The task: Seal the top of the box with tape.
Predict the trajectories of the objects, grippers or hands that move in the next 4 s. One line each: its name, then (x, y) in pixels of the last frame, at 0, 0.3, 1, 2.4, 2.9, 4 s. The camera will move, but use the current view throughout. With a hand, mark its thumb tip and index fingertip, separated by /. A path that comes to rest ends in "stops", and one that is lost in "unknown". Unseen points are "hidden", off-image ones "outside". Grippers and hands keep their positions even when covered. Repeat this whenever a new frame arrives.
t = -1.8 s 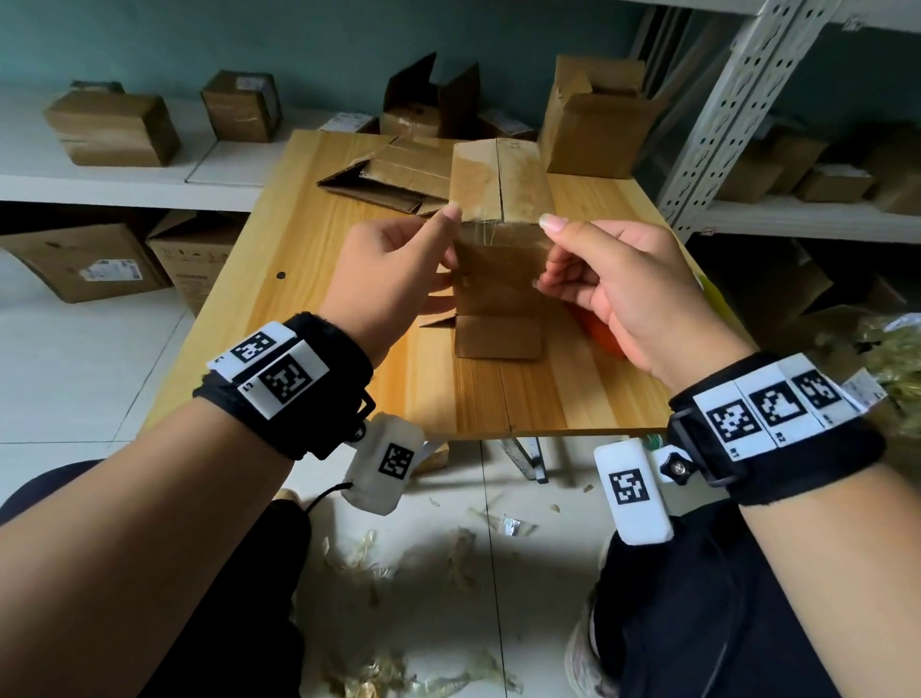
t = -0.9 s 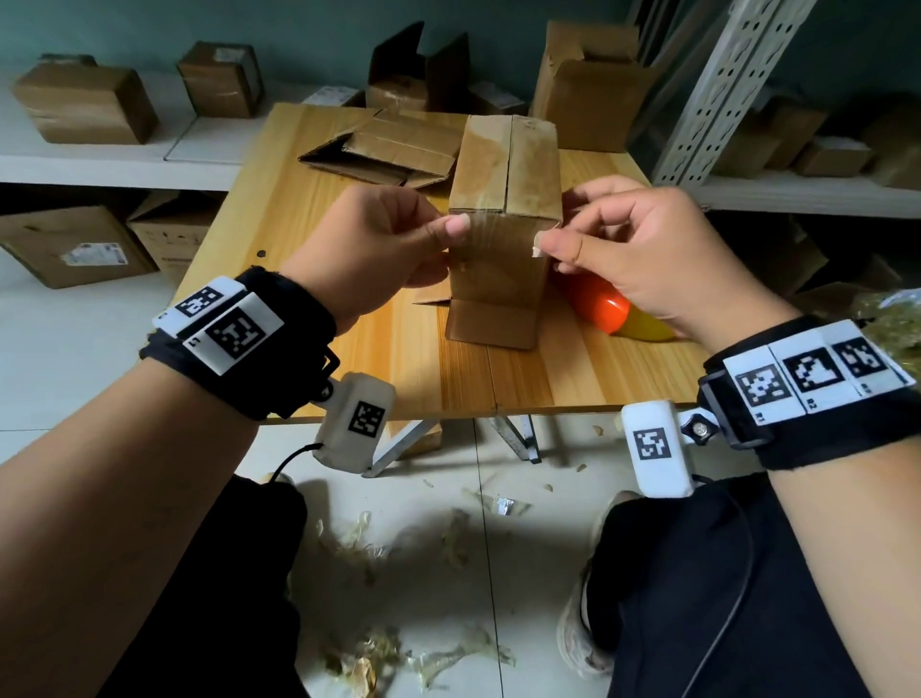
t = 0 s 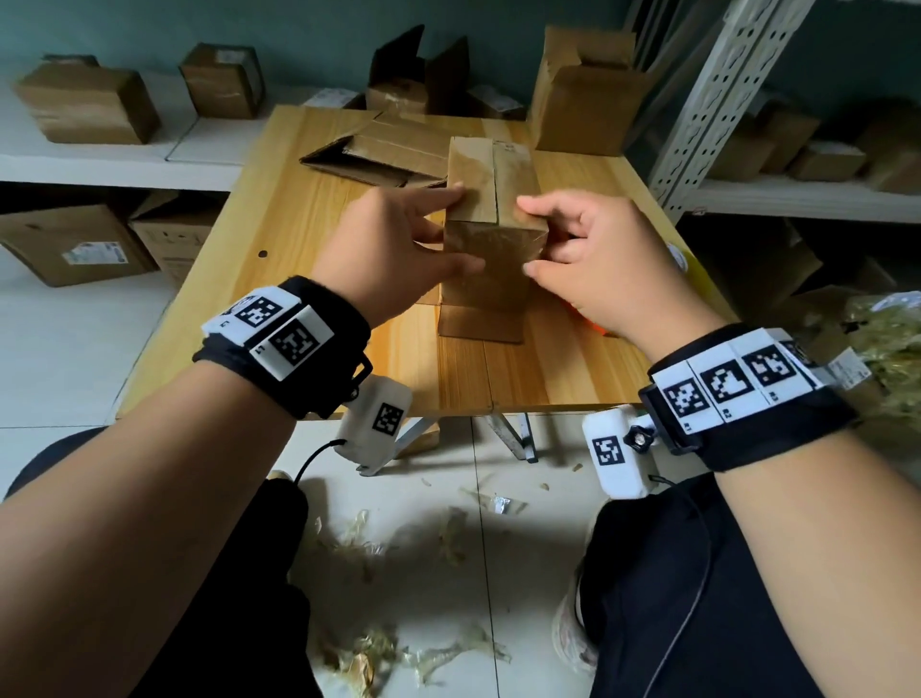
small brown cardboard box: (489, 237) (486, 241) (487, 232) (449, 212) (467, 197) (465, 160)
clear tape strip: (494, 230) (492, 231) (493, 230) (409, 200) (400, 165) hidden
left hand: (483, 256)/(459, 181) (492, 231)/(459, 192) (468, 235)/(466, 191) (464, 207)/(424, 151) (433, 183)/(369, 128) (372, 83)/(387, 107)
right hand: (515, 267)/(519, 204) (500, 237)/(520, 208) (489, 240)/(524, 202) (446, 244)/(528, 138) (468, 214)/(556, 145) (469, 245)/(552, 106)

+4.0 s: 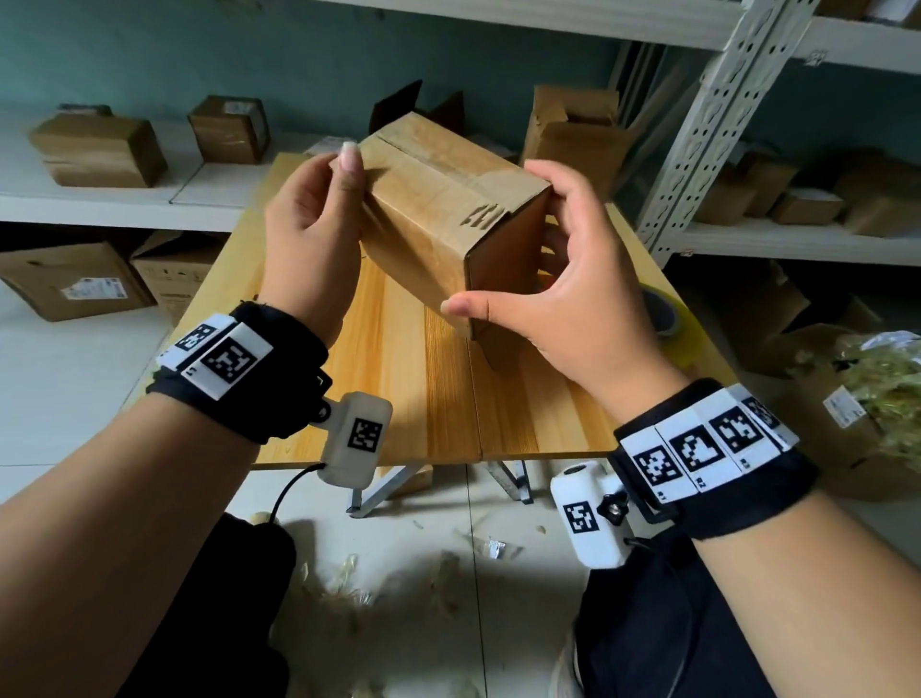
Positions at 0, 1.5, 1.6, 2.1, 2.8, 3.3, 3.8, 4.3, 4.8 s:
small brown cardboard box: (452, 219) (451, 265) stops
orange tape dispenser with roll: (659, 319) (659, 319) (586, 335) (590, 325) (535, 359) (552, 353) (558, 355) (553, 347) (586, 355)
left hand: (365, 147)/(379, 166) (446, 272)/(409, 192) (449, 274)/(395, 196) (456, 282)/(407, 307) (469, 284)/(484, 315) (485, 295)/(503, 315) (478, 309)/(492, 319) (465, 280)/(462, 294) (384, 252)/(378, 253)
right hand: (455, 298)/(535, 168) (523, 289)/(579, 252) (538, 309)/(596, 278) (568, 331)/(610, 256) (524, 354)/(539, 281) (544, 343)/(566, 269) (549, 343)/(571, 271) (543, 345)/(562, 288) (572, 351)/(593, 293)

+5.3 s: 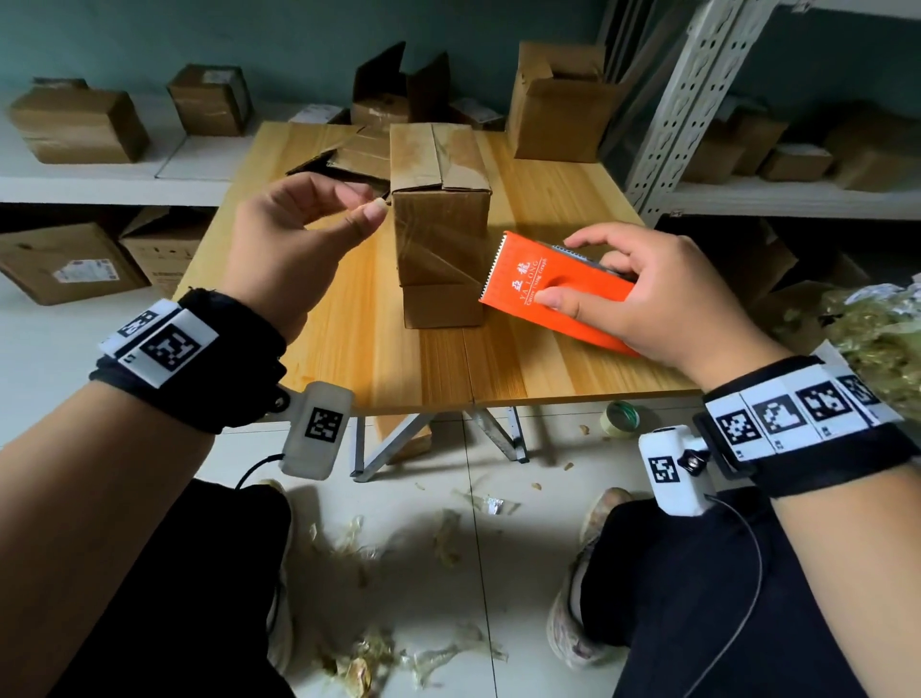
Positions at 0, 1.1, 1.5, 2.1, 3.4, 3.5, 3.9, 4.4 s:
orange tape dispenser with roll: (564, 291) (533, 311) (527, 298) (546, 282) (654, 275) stops
clear tape strip: (436, 242) (469, 274) (475, 278) (502, 274) (418, 200) (409, 200) (433, 184) (434, 185)
left hand: (386, 207)/(366, 208) (462, 268)/(439, 265) (477, 286)/(455, 282) (512, 283)/(489, 279) (398, 169)/(380, 181) (382, 168)/(369, 168) (375, 167)/(372, 148) (365, 158)/(367, 154)
right hand: (545, 292)/(565, 239) (493, 302)/(528, 273) (486, 279)/(530, 279) (519, 272)/(567, 279) (446, 196)/(429, 214) (443, 201)/(431, 214) (483, 172)/(487, 163) (496, 183)/(498, 179)

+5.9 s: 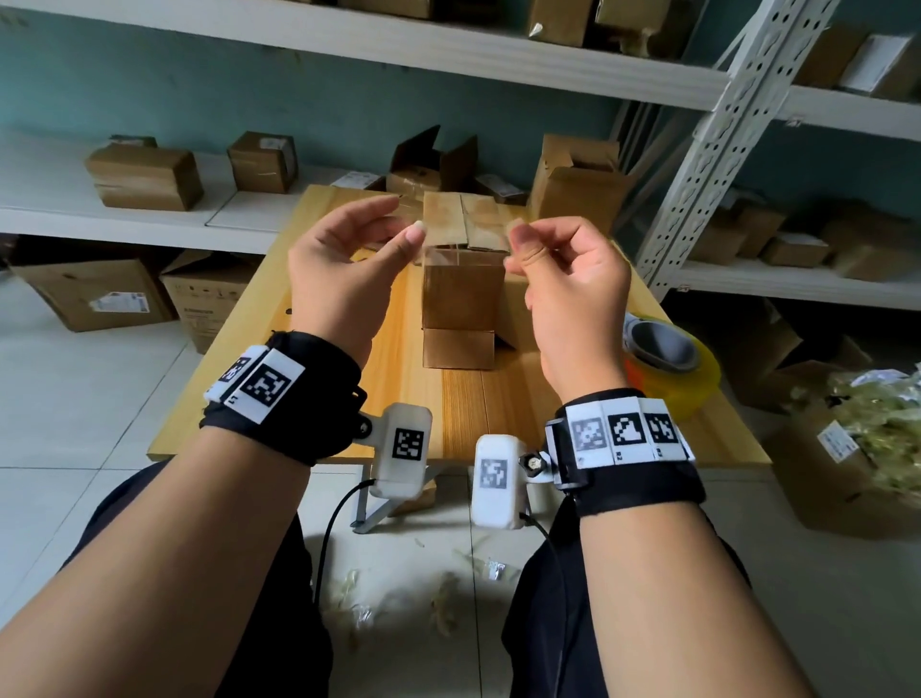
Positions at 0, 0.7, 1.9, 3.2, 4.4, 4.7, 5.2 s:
clear tape strip: (465, 248) (453, 247) (470, 242) (466, 251) (463, 282) (459, 282) (452, 285)
left hand: (422, 231)/(400, 207) (407, 235)/(394, 235) (426, 223)/(389, 224) (424, 242)/(404, 244) (430, 282)/(413, 281) (425, 288)/(409, 282) (421, 278)/(421, 293)
right hand: (516, 228)/(523, 235) (501, 239)/(510, 231) (528, 232)/(528, 253) (509, 245)/(514, 257) (503, 286)/(511, 296) (500, 278)/(485, 306) (484, 286)/(482, 303)

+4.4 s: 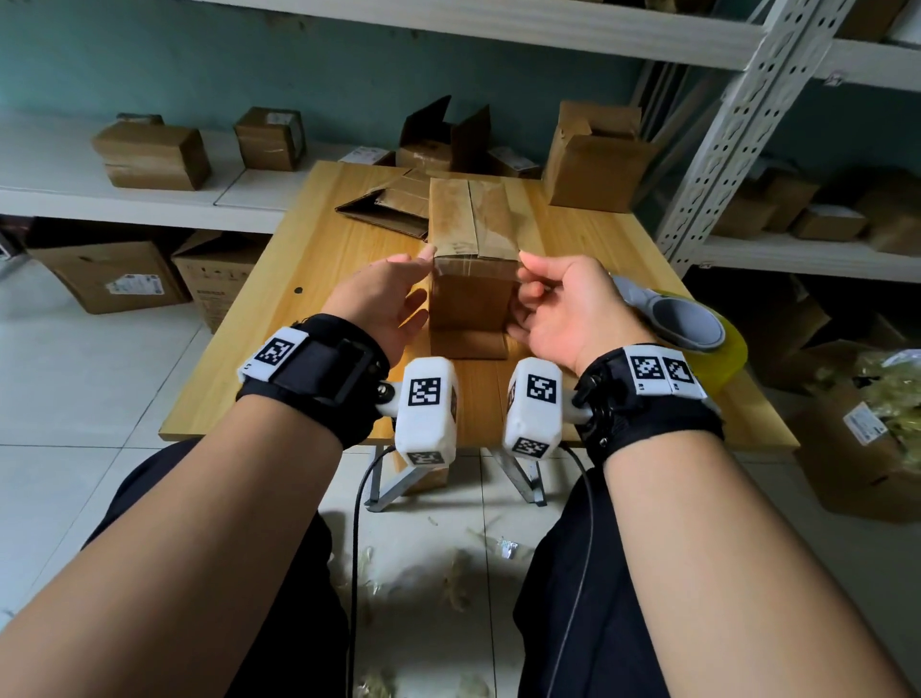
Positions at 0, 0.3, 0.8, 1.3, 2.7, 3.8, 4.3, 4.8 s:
small brown cardboard box: (472, 268) (466, 267) (468, 265) (471, 270) (499, 280) (498, 284) (500, 287) (492, 282)
clear tape strip: (475, 258) (472, 257) (464, 261) (467, 251) (494, 260) (495, 270) (497, 284) (493, 271)
left hand: (441, 258)/(424, 257) (436, 264)/(419, 258) (431, 253)/(431, 269) (428, 260)/(425, 272) (461, 231)/(453, 284) (460, 249)/(458, 280) (466, 277)/(458, 282) (465, 267)/(441, 247)
right hand: (517, 261)/(526, 272) (514, 253)/(498, 282) (497, 261)/(495, 280) (506, 245)/(514, 271) (534, 259)/(555, 284) (537, 273)/(553, 302) (529, 290)/(548, 314) (530, 285)/(551, 268)

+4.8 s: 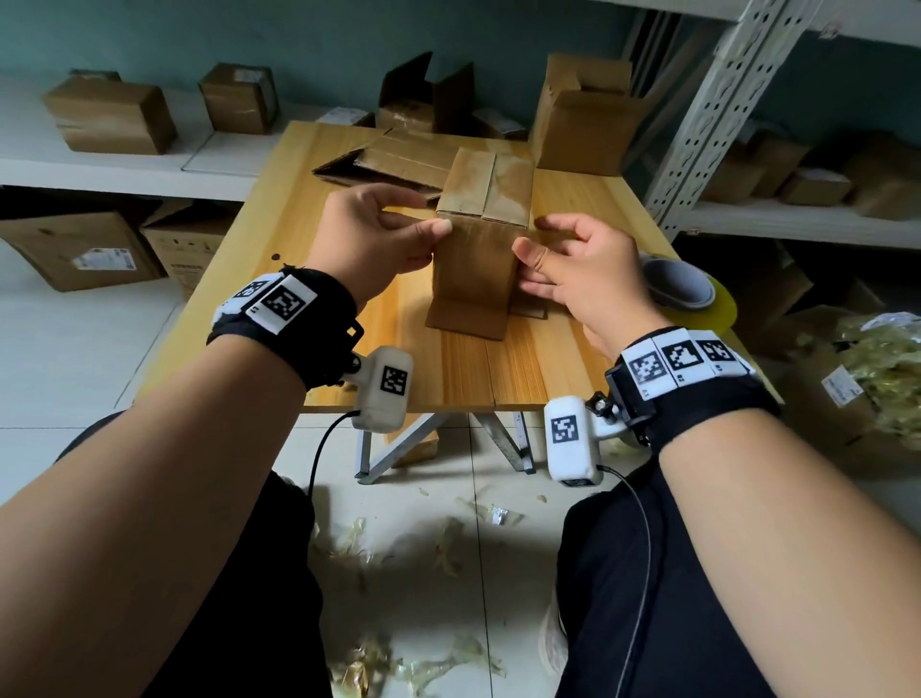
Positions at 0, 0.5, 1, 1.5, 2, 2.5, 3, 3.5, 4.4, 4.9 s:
small brown cardboard box: (479, 242) (479, 237) (464, 224) (522, 223) (477, 228) (488, 260) (485, 271) (481, 222) (491, 150) (461, 205)
clear tape strip: (479, 232) (478, 185) (466, 177) (508, 187) (554, 198) (544, 230) (527, 234) (531, 215) hidden hidden
left hand: (451, 227)/(425, 206) (432, 190)/(428, 174) (423, 172)/(411, 186) (502, 221)/(478, 210) (417, 114)/(441, 149) (435, 209)/(414, 162) (446, 200)/(445, 224) (436, 191)/(417, 172) (383, 213)/(379, 144) (399, 229)/(422, 207)
right hand: (518, 245)/(539, 228) (524, 193)/(537, 164) (499, 192)/(522, 150) (577, 148)/(576, 173) (571, 156)/(597, 129) (559, 209)/(573, 187) (546, 203)/(526, 239) (562, 188)/(555, 173) (539, 167)/(570, 191) (475, 220)/(516, 223)

